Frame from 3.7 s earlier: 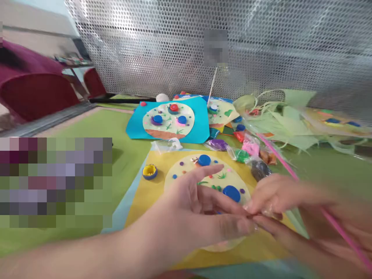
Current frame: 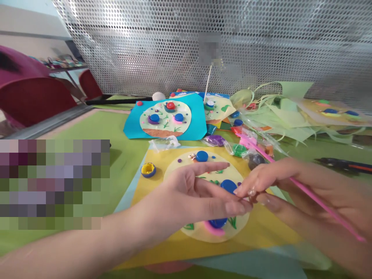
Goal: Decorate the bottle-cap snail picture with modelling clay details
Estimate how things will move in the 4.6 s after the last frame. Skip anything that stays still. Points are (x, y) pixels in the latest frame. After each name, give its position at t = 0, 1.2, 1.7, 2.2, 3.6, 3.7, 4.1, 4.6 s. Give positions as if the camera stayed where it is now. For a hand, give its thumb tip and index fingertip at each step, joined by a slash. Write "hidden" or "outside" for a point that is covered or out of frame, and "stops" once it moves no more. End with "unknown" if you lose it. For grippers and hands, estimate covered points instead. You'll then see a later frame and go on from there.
pink plastic clay sculpting tool: (294, 181) hidden hidden hidden (328, 189) (327, 190) (303, 190) (292, 190)
left hand: (242, 210)/(234, 175) (239, 190)/(228, 131) (241, 220)/(248, 134) (253, 219)/(250, 140) (249, 213)/(232, 151) (251, 214)/(232, 151) (245, 218)/(237, 162) (255, 207)/(241, 172)

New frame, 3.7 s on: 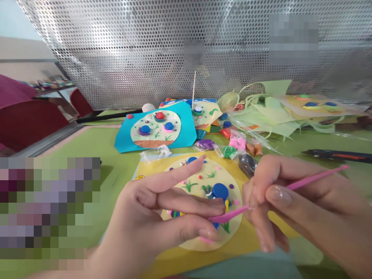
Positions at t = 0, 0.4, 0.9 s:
pink plastic clay sculpting tool: (280, 191) (265, 192) (256, 193)
left hand: (221, 222)/(205, 160) (217, 226)/(212, 170) (221, 215)/(220, 178)
right hand: (263, 185)/(263, 211) (255, 180)/(260, 206) (251, 168)/(262, 198)

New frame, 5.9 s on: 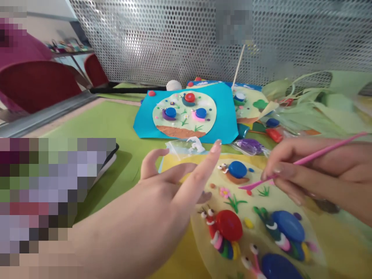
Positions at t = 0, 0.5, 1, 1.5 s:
pink plastic clay sculpting tool: (298, 164) outside hidden hidden
left hand: (171, 206)/(220, 156) (225, 221)/(271, 178) unknown
right hand: (271, 168)/(281, 196) (363, 201)/(357, 240) unknown

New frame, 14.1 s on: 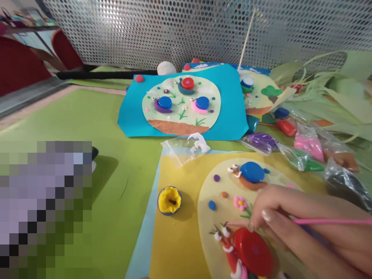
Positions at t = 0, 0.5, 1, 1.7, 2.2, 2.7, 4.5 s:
right hand: (258, 204)/(275, 243) (269, 209)/(273, 237) (267, 211)/(272, 240) (263, 213)/(273, 250) (266, 214)/(269, 243) (257, 211)/(256, 236) unknown

